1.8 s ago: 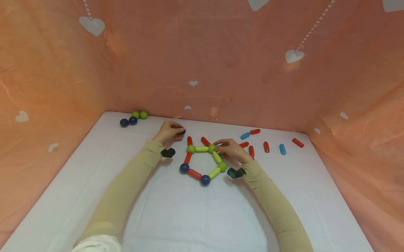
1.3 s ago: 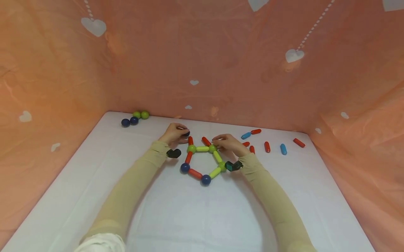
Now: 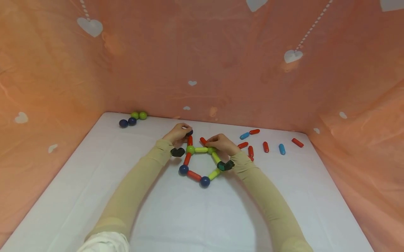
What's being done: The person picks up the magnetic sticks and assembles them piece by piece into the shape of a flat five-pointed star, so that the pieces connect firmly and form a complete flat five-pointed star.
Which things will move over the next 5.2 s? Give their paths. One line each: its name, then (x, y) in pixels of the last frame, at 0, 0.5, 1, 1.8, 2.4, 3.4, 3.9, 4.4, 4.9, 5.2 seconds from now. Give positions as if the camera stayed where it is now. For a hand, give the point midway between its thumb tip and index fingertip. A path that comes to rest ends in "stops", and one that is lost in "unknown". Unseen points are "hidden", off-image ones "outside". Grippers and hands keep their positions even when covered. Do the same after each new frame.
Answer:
dark blue magnetic ball: (189, 132) (194, 133) (199, 133) (199, 135) (198, 136) (196, 133) stops
red magnetic stick: (243, 145) (243, 145) (243, 145) (243, 145) (243, 145) (243, 145) (243, 145) (239, 143) (220, 145) (217, 146)
left hand: (189, 128) (190, 130) (195, 135) (191, 140) (189, 143) (183, 144) stops
right hand: (203, 145) (203, 145) (204, 145) (209, 147) (220, 165) (229, 149) (240, 143) (235, 144) (214, 146) (212, 147)

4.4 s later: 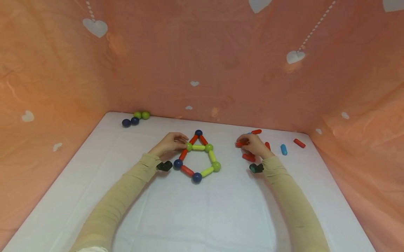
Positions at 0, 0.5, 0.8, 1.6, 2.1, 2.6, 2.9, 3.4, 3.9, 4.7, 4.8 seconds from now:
red magnetic stick: (241, 143) (222, 145) (219, 146) stops
red magnetic stick: (249, 157) (249, 157) (249, 157) (249, 157) (248, 157) (245, 158) (235, 160) (226, 162) stops
right hand: (236, 144) (216, 146) (214, 147) (241, 153) (243, 157) (239, 160) (229, 161) (220, 163) (221, 160) (224, 144) (222, 143)

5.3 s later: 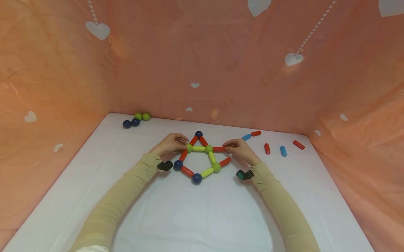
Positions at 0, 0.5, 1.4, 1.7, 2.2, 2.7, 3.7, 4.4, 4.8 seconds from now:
magnetic stick-and-ball pentagon frame: (198, 162) (198, 162) (198, 162) (198, 162) (201, 162) (208, 162) stops
dark blue magnetic ball: (199, 134) (199, 134) (199, 134) (197, 135) (182, 139) (175, 152) (174, 158) (181, 180) (181, 180)
red magnetic stick: (219, 149) (219, 149) (219, 149) (218, 148) (208, 141) (197, 140) (194, 141) (186, 152) (185, 153)
red magnetic stick: (225, 162) (225, 162) (225, 162) (224, 161) (221, 148) (211, 141) (209, 139) (196, 143) (196, 143)
left hand: (185, 145) (186, 145) (186, 145) (185, 145) (179, 153) (181, 163) (171, 152) (177, 174) (160, 152)
right hand: (221, 148) (234, 150) (219, 171) (219, 169) (221, 157) (221, 150) (229, 157) (224, 150) (223, 151)

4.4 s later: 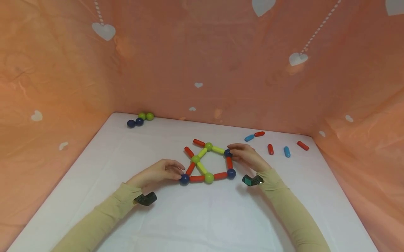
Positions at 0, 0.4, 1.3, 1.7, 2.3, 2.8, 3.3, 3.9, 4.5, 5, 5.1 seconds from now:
dark blue magnetic ball: (131, 124) (131, 124) (131, 124) (130, 124) (143, 126) (176, 139) (183, 145) (188, 141) stops
left hand: (180, 174) (163, 151) (132, 118) (129, 122) (141, 124) (173, 137) (181, 143) (185, 141) stops
right hand: (227, 150) (226, 151) (226, 152) (226, 151) (226, 151) (227, 152) (227, 151) (226, 149) (208, 137) (203, 138) (203, 139)

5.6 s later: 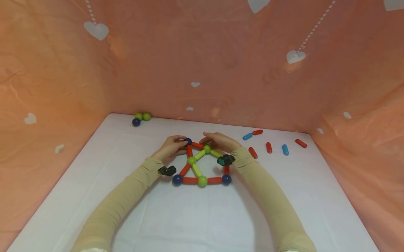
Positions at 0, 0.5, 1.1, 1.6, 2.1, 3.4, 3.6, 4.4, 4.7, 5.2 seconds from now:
dark blue magnetic ball: (177, 180) (177, 180) (177, 180) (178, 181) (173, 164) (174, 158) (174, 158) (174, 156) stops
dark blue magnetic ball: (188, 141) (188, 142) (188, 142) (190, 143) (198, 138) (202, 136) (202, 136) (204, 135) stops
red magnetic stick: (190, 151) (190, 151) (190, 151) (191, 152) (196, 146) (199, 143) stops
red magnetic stick: (198, 146) (198, 146) (198, 146) (199, 147) (206, 144) (208, 142) stops
red magnetic stick: (253, 153) (253, 153) (253, 153) (253, 153) (253, 153) (232, 146) (227, 147) stops
left hand: (184, 140) (186, 144) (186, 146) (188, 152) (190, 150) (192, 148) (192, 149) (193, 148) stops
right hand: (199, 140) (205, 140) (223, 151) (226, 159) (228, 161) (228, 148) (223, 148) (222, 150) (222, 151) (227, 145)

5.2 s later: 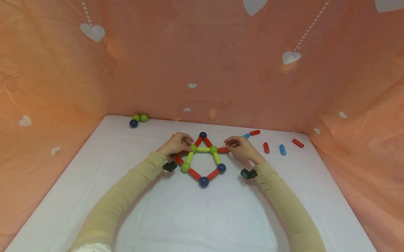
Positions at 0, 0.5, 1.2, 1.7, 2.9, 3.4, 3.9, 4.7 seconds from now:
dark blue magnetic ball: (171, 155) (171, 154) (171, 154) (171, 154) (171, 154) (171, 154) (171, 154) (180, 179)
dark blue magnetic ball: (203, 135) (203, 135) (203, 135) (203, 135) (203, 135) (203, 135) (203, 135) (180, 142)
red magnetic stick: (198, 142) (198, 142) (198, 142) (198, 142) (198, 142) (198, 142) (198, 142) (185, 149)
red magnetic stick: (208, 142) (208, 142) (208, 142) (208, 142) (208, 142) (208, 142) (208, 142) (191, 143)
red magnetic stick: (223, 150) (224, 150) (224, 150) (224, 150) (224, 150) (224, 150) (224, 150) (206, 138)
red magnetic stick: (266, 148) (266, 148) (260, 148) (238, 162) (228, 160) (228, 161) (228, 161) (219, 141)
left hand: (191, 147) (190, 146) (190, 146) (189, 146) (189, 146) (191, 144) (190, 144) (185, 157)
right hand: (225, 145) (262, 139) (254, 149) (233, 163) (226, 160) (230, 169) (224, 171) (224, 151)

